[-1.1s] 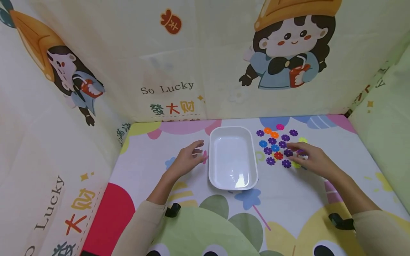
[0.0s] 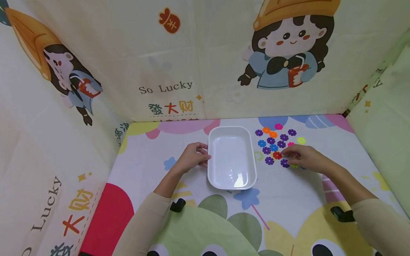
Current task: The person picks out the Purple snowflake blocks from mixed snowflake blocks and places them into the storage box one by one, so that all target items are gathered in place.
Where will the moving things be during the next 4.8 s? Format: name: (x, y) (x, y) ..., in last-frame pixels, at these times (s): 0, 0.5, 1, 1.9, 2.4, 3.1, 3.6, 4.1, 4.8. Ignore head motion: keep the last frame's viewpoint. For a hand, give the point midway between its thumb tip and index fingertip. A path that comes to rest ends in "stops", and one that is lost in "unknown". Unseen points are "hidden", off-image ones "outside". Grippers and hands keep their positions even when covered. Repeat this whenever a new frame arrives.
purple snowflake block: (285, 163) (285, 163) (285, 163) (284, 163) (283, 163) (274, 158) (264, 157) (251, 158) (238, 162)
right hand: (286, 160) (285, 164) (286, 164) (285, 165) (284, 165) (277, 159) (266, 157) (252, 159) (238, 164)

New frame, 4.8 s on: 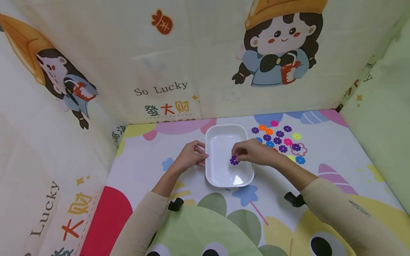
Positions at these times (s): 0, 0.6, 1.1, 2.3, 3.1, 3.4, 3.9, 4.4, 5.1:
purple snowflake block: (234, 160) (222, 170) (219, 176) stops
right hand: (235, 161) (221, 170) (218, 176) (218, 177) (238, 160) (253, 155) (266, 156) stops

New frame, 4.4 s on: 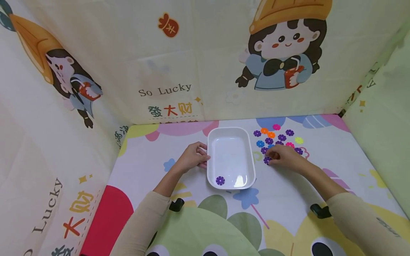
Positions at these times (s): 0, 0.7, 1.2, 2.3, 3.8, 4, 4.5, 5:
purple snowflake block: (267, 161) (268, 160) (267, 161) (260, 151) (222, 166) (220, 168) stops
right hand: (268, 161) (268, 162) (267, 163) (262, 150) (220, 167) (219, 169) stops

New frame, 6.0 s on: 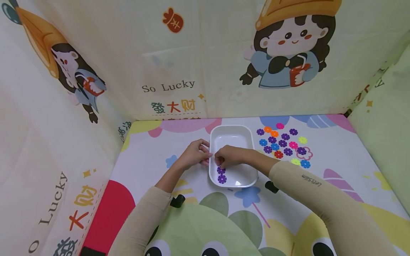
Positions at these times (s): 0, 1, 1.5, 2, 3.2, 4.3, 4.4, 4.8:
purple snowflake block: (268, 149) (268, 149) (268, 149) (268, 149) (268, 149) (260, 144) (257, 143) (243, 145)
right hand: (219, 169) (245, 153) (267, 146) (269, 149) (268, 150) (261, 143) (258, 144) (242, 146)

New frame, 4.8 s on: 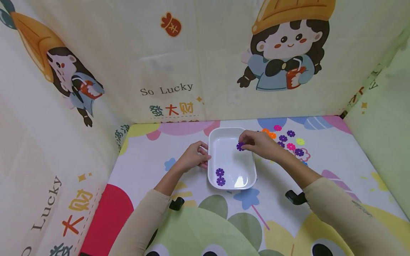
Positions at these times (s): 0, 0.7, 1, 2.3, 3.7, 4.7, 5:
purple snowflake block: (241, 146) (223, 155) (220, 158) (220, 162) stops
right hand: (240, 147) (222, 155) (219, 159) (218, 162) (254, 148) (288, 152) (287, 154)

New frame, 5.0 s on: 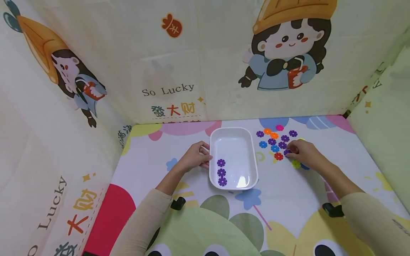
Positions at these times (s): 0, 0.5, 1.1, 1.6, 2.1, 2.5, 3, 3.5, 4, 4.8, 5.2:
purple snowflake block: (288, 153) (288, 153) (288, 153) (288, 152) (278, 144) (259, 142) (236, 146) (226, 152) (223, 152) stops
right hand: (289, 153) (289, 155) (289, 154) (289, 155) (279, 146) (259, 142) (236, 146) (225, 152) (221, 152) stops

